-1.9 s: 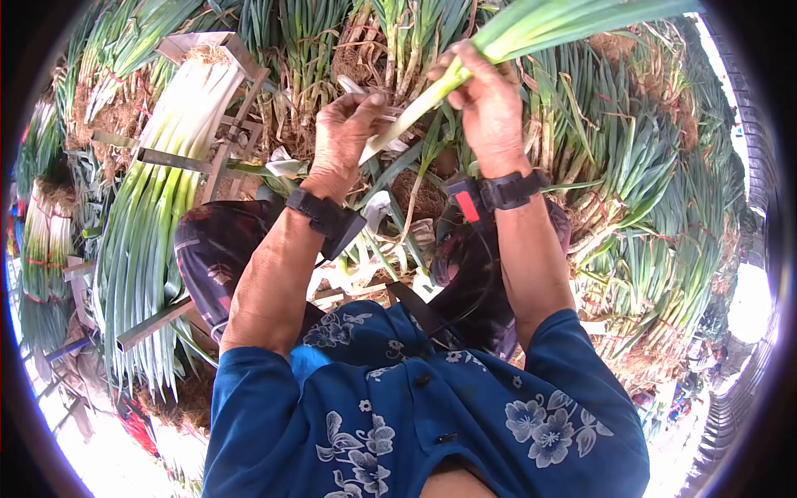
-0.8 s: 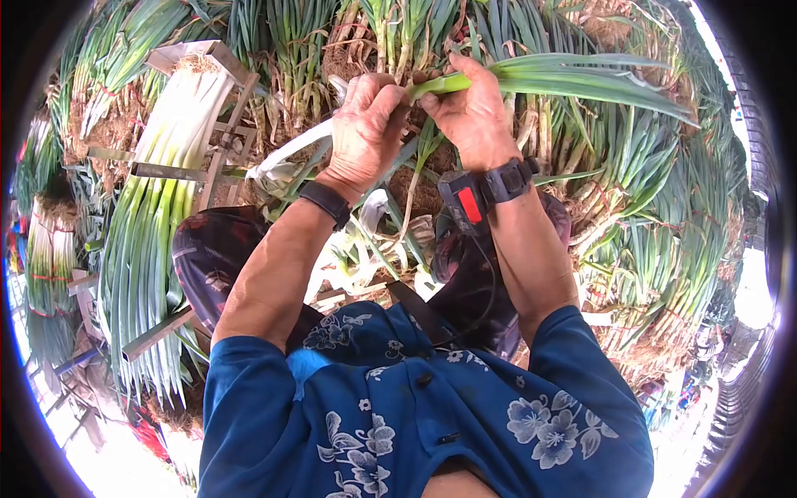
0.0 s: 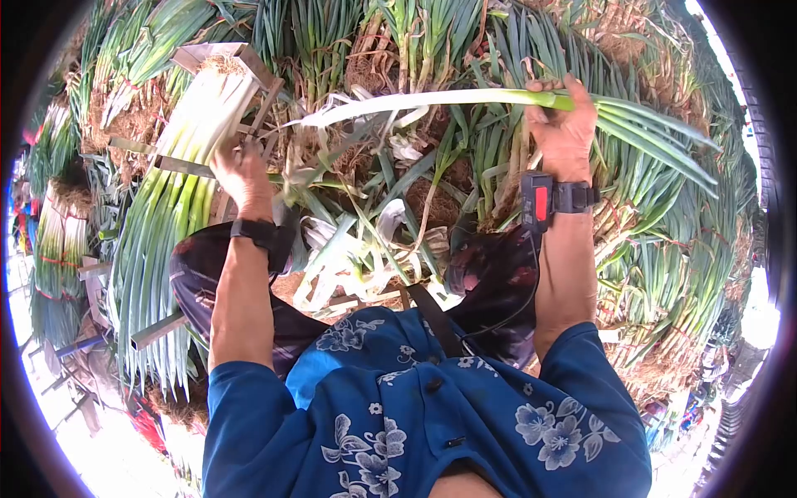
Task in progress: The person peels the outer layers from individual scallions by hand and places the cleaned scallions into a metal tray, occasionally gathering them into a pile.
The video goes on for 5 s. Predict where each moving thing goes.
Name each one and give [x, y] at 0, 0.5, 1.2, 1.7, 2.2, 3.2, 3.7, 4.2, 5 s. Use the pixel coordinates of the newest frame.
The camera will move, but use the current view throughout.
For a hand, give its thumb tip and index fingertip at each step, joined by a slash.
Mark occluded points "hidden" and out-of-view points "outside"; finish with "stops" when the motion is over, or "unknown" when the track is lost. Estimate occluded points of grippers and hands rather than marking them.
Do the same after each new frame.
long scallion: [492, 96] [493, 124] [519, 144] [534, 131] [540, 138] [477, 157] [490, 104] [499, 116] [556, 145]
left hand: [251, 141]/[242, 134] [422, 139]/[426, 183] [312, 145]/[321, 158] [378, 157]/[398, 139] [417, 171]/[430, 186] [374, 350]/[373, 343] [318, 287]/[323, 266] [410, 163]/[404, 148] [417, 194]/[416, 194]
right hand: [568, 73]/[559, 84] [580, 67]/[556, 80] [624, 89]/[615, 108] [646, 117]/[636, 123] [611, 121]/[600, 117] [508, 75]/[496, 86] [567, 72]/[549, 75] [556, 66]/[550, 77] [611, 94]/[598, 89]

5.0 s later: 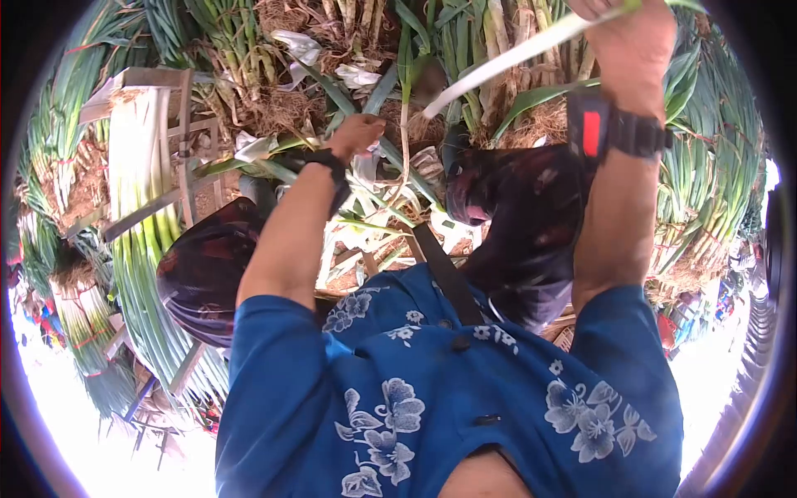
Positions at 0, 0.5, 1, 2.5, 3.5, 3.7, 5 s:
long scallion: [548, 40] [556, 46] [539, 60] [426, 70] [549, 20] [531, 27] [447, 42]
thin bent scallion: [405, 106] [410, 86] [325, 97] [370, 44] outside [632, 87] [406, 22]
left hand: [382, 127]/[383, 125] [412, 109]/[405, 106] [323, 109]/[338, 105] [338, 26]/[351, 33] [266, 143]/[256, 150] [295, 56]/[307, 36] [363, 66]/[380, 65]

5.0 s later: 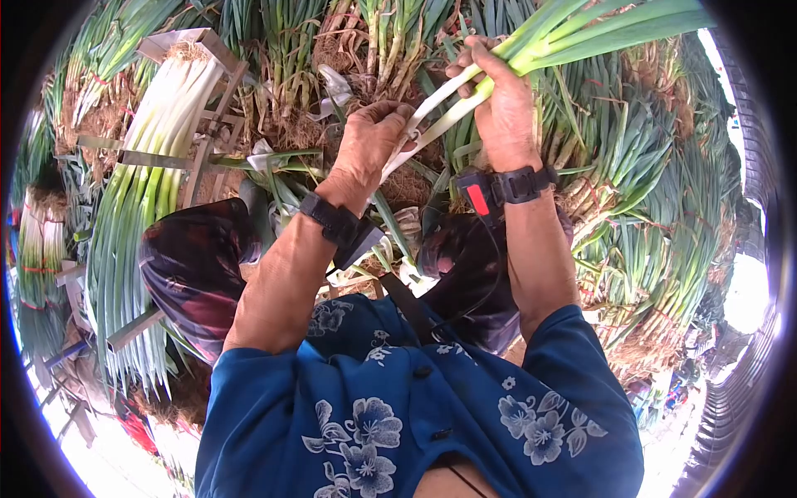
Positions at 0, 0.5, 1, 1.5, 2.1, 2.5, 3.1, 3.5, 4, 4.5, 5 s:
long scallion: [467, 106] [486, 106] [490, 107] [486, 114] [488, 119] [489, 117] [485, 118] [555, 152] [648, 390] [548, 479] hidden
thin bent scallion: [451, 86] [461, 95] [470, 84] [471, 88] [459, 91] [465, 89] [466, 94] [542, 126] [641, 386] [559, 474] hidden
left hand: [407, 109]/[416, 113] [313, 165]/[314, 165] [382, 112]/[369, 90] [439, 131]/[432, 113] [423, 125]/[421, 114] [422, 118]/[418, 108] [364, 132]/[363, 128] [251, 183]/[253, 176] [255, 183]/[257, 173] [335, 191]/[332, 172] [246, 189]/[256, 169]
right hand: [483, 48]/[476, 43] [524, 49]/[515, 41] [522, 52]/[519, 48] [513, 60]/[509, 54] [504, 63]/[501, 57] [503, 63]/[502, 60] [521, 65]/[515, 62] [625, 104]/[615, 98] [702, 396]/[703, 390] [606, 484]/[604, 484] [609, 255]/[611, 240]

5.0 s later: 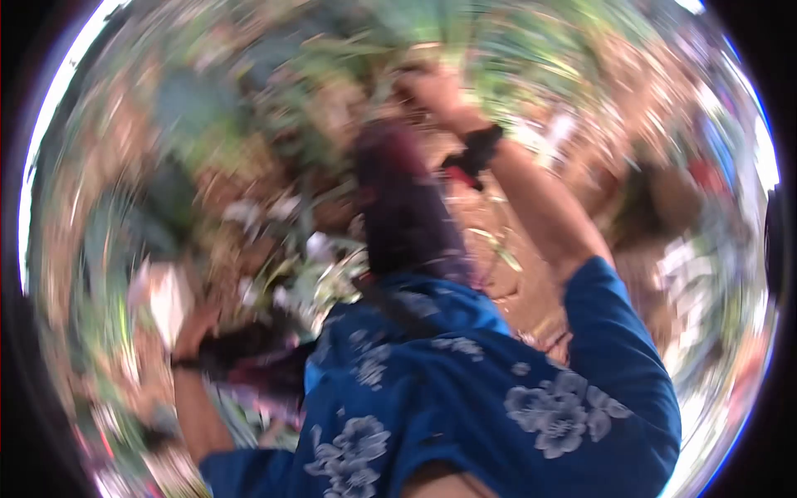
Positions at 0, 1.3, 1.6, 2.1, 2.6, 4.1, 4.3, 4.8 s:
thick leafy scallion: hidden [219, 148] [203, 161] [193, 169] [210, 169] [193, 212] [188, 214] [188, 229]
left hand: [219, 305]/[221, 293] [172, 244]/[174, 239] [168, 240]/[173, 235] [190, 204]/[191, 208] [233, 199]/[220, 196] [187, 215]/[190, 211] [183, 222]/[185, 219] [179, 232]/[177, 227]
right hand: [401, 83]/[395, 76] [235, 181]/[238, 183] [215, 179]/[217, 180] [207, 185]/[205, 192] [214, 161]/[214, 171] [202, 220]/[206, 224] [194, 222]/[199, 224] [197, 218]/[201, 233]

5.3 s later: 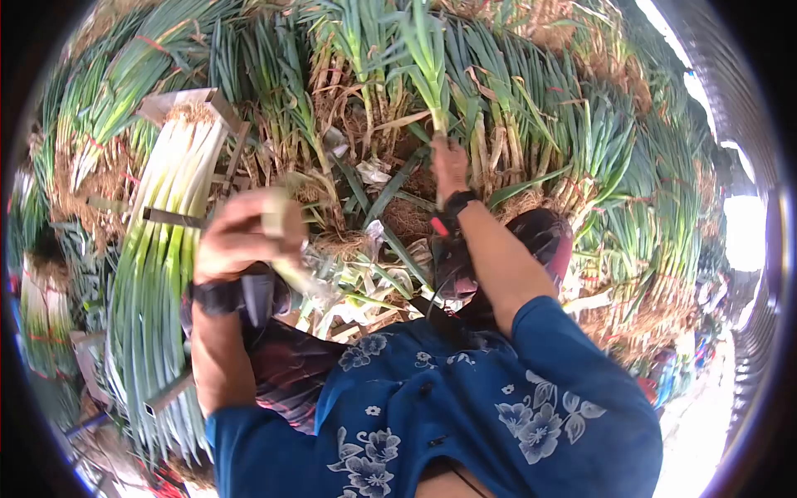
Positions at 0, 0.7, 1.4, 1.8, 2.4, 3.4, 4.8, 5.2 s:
thick leafy scallion: [440, 118] [317, 155] [288, 149] [282, 144] [329, 168] [335, 168] [322, 161] [330, 167]
left hand: [283, 249]/[293, 233] [304, 119]/[303, 115] [245, 113]/[248, 111] [230, 129]/[232, 124] [299, 128]/[303, 121] [307, 129]/[316, 120] [308, 119]/[307, 111] [320, 128]/[319, 116]
right hand: [436, 134]/[429, 145] [342, 166]/[332, 167] [360, 140]/[359, 141] [497, 158]/[494, 151] [395, 132]/[382, 129] [363, 143]/[350, 144] [326, 145]/[318, 145] [332, 154]/[328, 155]

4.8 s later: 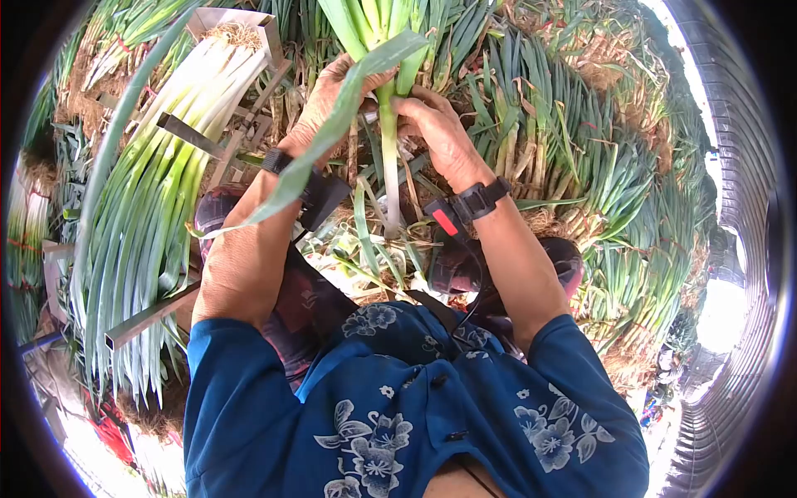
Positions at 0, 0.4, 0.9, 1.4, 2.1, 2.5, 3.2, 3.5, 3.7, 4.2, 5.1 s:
thick leafy scallion: [387, 115] [390, 125] [396, 120] [374, 102] [342, 105] [290, 95] [253, 105] [266, 85] [268, 81] [331, 91] [309, 81]
scallion with dry brown skin: [352, 139] [352, 139] [352, 139] [352, 139] [352, 139] [352, 139] [352, 139] [348, 71] [347, 54] [409, 32] [486, 94]
left hand: [392, 68]/[388, 61] [398, 81]/[398, 70] [400, 68]/[406, 65] [347, 25]/[368, 38] [304, 26]/[320, 29] [212, 41]/[216, 47] [225, 25]/[226, 41] [242, 23]/[256, 40] [256, 22]/[270, 41] [371, 59]/[360, 64] [352, 57]/[346, 64]
right hand: [398, 100]/[386, 99] [394, 112]/[386, 113] [413, 113]/[400, 109] [434, 116]/[420, 117] [404, 177]/[386, 163] [432, 217]/[397, 216] [380, 141]/[378, 140] [345, 133]/[353, 138] [355, 120]/[355, 128] [394, 138]/[379, 143] [441, 142]/[432, 148]

